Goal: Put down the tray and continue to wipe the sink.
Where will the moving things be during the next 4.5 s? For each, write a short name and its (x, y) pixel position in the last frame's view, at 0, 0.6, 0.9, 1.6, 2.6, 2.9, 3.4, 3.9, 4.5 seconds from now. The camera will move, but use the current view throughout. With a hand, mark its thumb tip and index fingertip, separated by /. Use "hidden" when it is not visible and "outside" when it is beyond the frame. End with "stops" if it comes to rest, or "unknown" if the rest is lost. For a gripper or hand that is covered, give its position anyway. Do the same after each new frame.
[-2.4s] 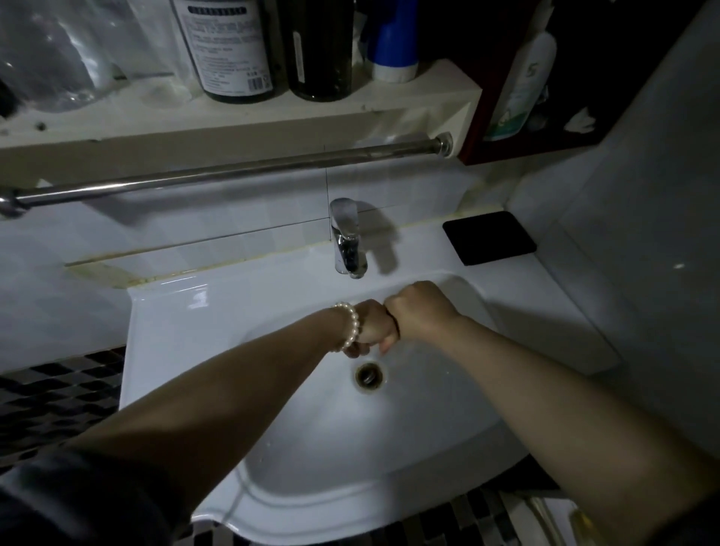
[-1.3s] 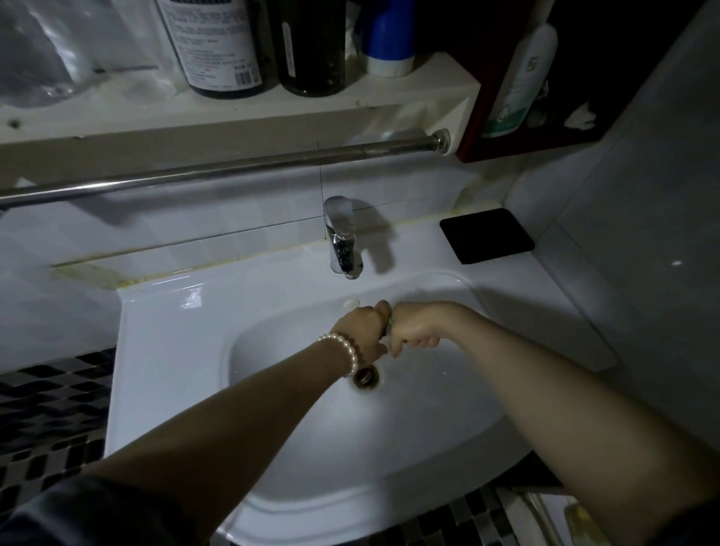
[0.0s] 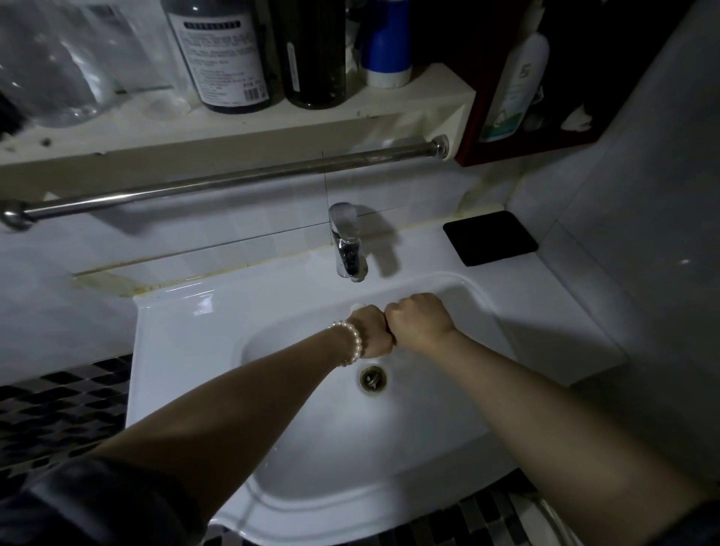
green sponge with dark scouring side: hidden (385, 358) (386, 365) (400, 336) (336, 216) (340, 252) (406, 204) (364, 225) (369, 228)
left hand: (377, 339)/(376, 346) (373, 363)/(377, 342) (375, 377)/(365, 351) (339, 382)/(330, 359) (330, 289)/(339, 283) (327, 269)/(335, 266) (323, 263)/(330, 259) (317, 263)/(325, 259) (335, 244)/(337, 241)
right hand: (398, 318)/(398, 317) (384, 321)/(383, 354) (386, 324)/(380, 363) (396, 330)/(410, 326) (349, 219)/(326, 203) (354, 252)/(325, 230) (401, 213)/(402, 195) (369, 229)/(361, 215) (377, 234)/(378, 228)

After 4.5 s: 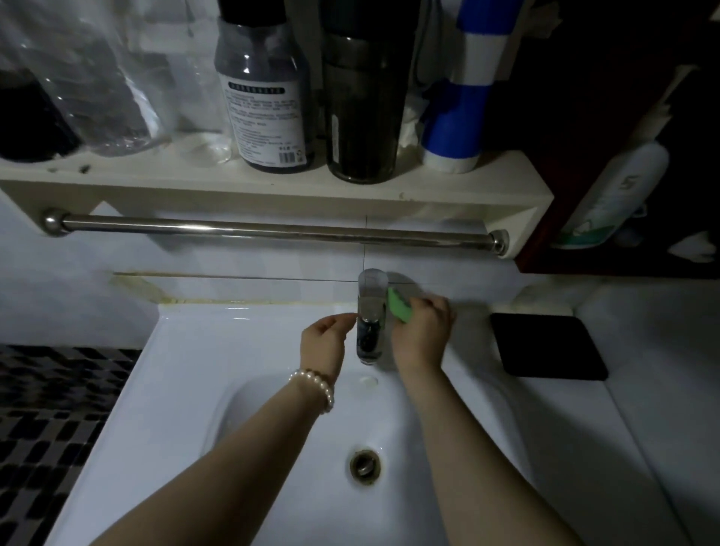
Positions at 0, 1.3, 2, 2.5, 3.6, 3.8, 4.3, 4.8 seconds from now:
green sponge with dark scouring side: (398, 305) (370, 327) (357, 394) (353, 320) (392, 391) (419, 351) (385, 375) (405, 358)
left hand: (352, 316)/(356, 314) (354, 311)/(349, 305) (337, 389)/(339, 369) (343, 327)/(336, 302) (384, 415)/(378, 372) (355, 389)/(356, 369) (327, 381)/(330, 367) (329, 378)/(337, 367)
right hand: (404, 315)/(409, 306) (377, 339)/(385, 305) (364, 417)/(355, 393) (358, 397)/(346, 374) (373, 384)/(387, 378) (416, 335)/(411, 338) (372, 349)/(371, 358) (410, 369)/(402, 344)

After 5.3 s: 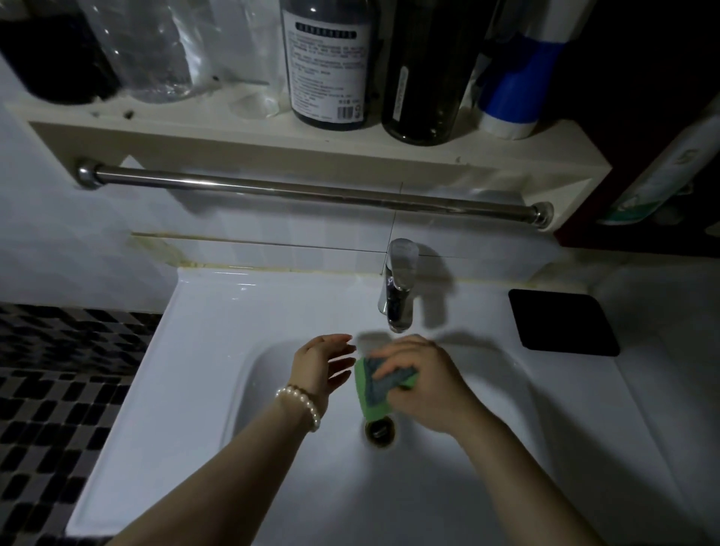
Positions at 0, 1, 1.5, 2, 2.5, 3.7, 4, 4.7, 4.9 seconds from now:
green sponge with dark scouring side: (381, 386) (387, 374) (415, 347) (447, 332) (410, 304) (339, 345) (266, 363) (308, 543) (377, 544)
left hand: (343, 345)/(353, 339) (386, 401)/(368, 382) (371, 345)/(381, 341) (359, 330)/(372, 324) (363, 325)/(368, 317) (269, 337)/(276, 328) (244, 341)/(253, 331) (282, 411)/(294, 410) (283, 407)/(295, 403)
right hand: (391, 388)/(371, 378) (362, 410)/(388, 388) (414, 355)/(432, 327) (454, 329)/(453, 313) (396, 308)/(402, 291) (339, 340)/(352, 365) (260, 362)/(300, 362) outside/(311, 497) outside/(371, 498)

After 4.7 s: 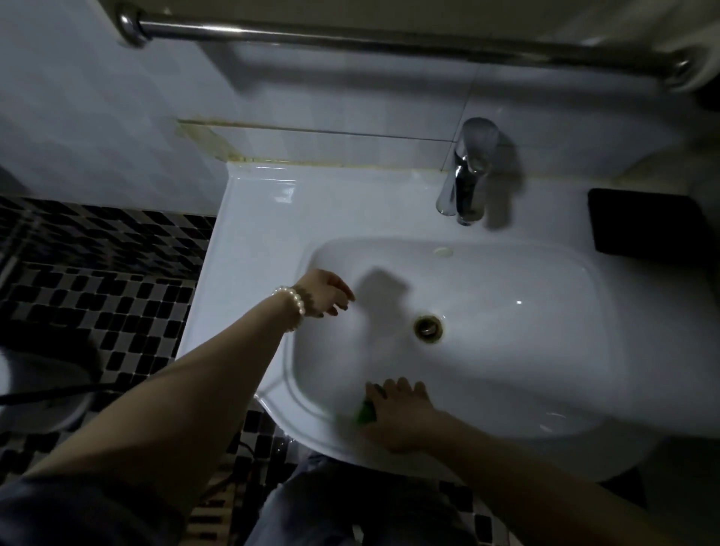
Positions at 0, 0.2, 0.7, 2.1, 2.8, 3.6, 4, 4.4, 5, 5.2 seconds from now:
green sponge with dark scouring side: (367, 411) (428, 417) (555, 384) (417, 259) (487, 292) (326, 336) (399, 280) (335, 260) (390, 309) (371, 313)
left hand: (343, 301)/(353, 301) (343, 297)/(354, 295) (423, 322)/(432, 323) (372, 310)/(377, 305) (363, 316)/(368, 312) (339, 294)/(351, 289) (336, 307)/(347, 302) (320, 275)/(329, 268) (346, 293)/(358, 287) (356, 298)/(368, 292)
right hand: (364, 419)/(367, 377) (428, 420)/(422, 382) (574, 388)/(561, 381) (447, 279)/(435, 282) (515, 301)/(497, 295) (329, 335)/(331, 326) (403, 295)/(416, 276) (323, 275)/(341, 254) (397, 317)/(390, 301) (383, 314)/(365, 301)

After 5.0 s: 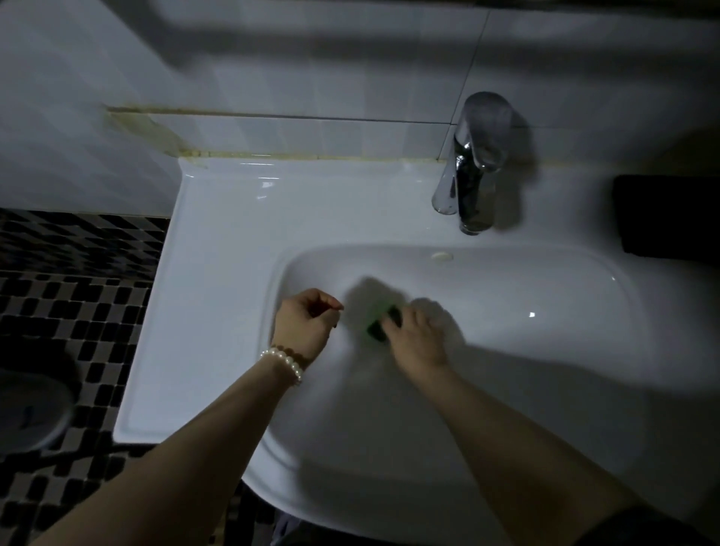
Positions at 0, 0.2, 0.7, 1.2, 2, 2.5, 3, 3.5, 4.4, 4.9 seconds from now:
green sponge with dark scouring side: (382, 322) (360, 328) (444, 374) (392, 306) (266, 420) (574, 462) (493, 348) (464, 358) (479, 363) (476, 364)
left hand: (327, 316)/(340, 310) (339, 319)/(353, 313) (359, 357)/(367, 355) (335, 308)/(342, 304) (343, 308)/(354, 299) (369, 375)/(382, 376) (435, 355)/(433, 354) (444, 366)/(438, 345) (457, 360)/(464, 321) (456, 344)/(458, 327)
right hand: (390, 332)/(382, 312) (374, 329)/(352, 314) (448, 376)/(451, 371) (394, 320)/(398, 299) (288, 417)/(264, 400) (547, 451)/(537, 442) (510, 339)/(489, 353) (484, 332)/(460, 345) (479, 388)/(457, 369) (452, 402)/(471, 400)

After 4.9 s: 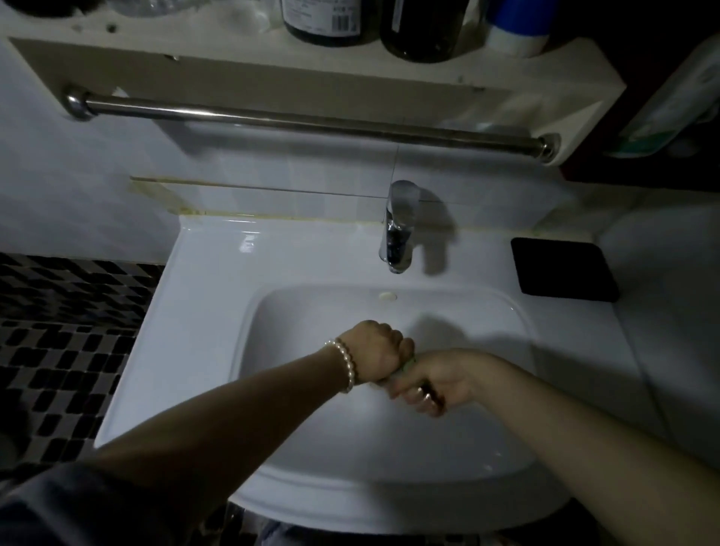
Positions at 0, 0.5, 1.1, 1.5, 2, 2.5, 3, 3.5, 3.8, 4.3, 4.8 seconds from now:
green sponge with dark scouring side: (402, 369) (404, 360) (407, 351) (408, 355) hidden hidden hidden hidden hidden (408, 342) (432, 348)
left hand: (389, 357)/(392, 345) (385, 363)/(385, 345) (400, 370)/(397, 345) (409, 368)/(404, 357) (391, 350)/(385, 338) (392, 362)/(398, 342) (392, 365)/(397, 341) (393, 366)/(396, 345) (392, 360)/(393, 358) (391, 353)/(404, 310) (416, 361)/(396, 317)
right hand: (381, 395)/(394, 393) (400, 336)/(406, 330) (412, 360)/(421, 365) (420, 391)/(427, 367) (403, 334)/(410, 330) (411, 320)/(411, 317) (409, 319)/(410, 314) (410, 322)/(410, 319) (415, 334)/(412, 334) (417, 338)/(417, 345) (436, 333)/(422, 339)

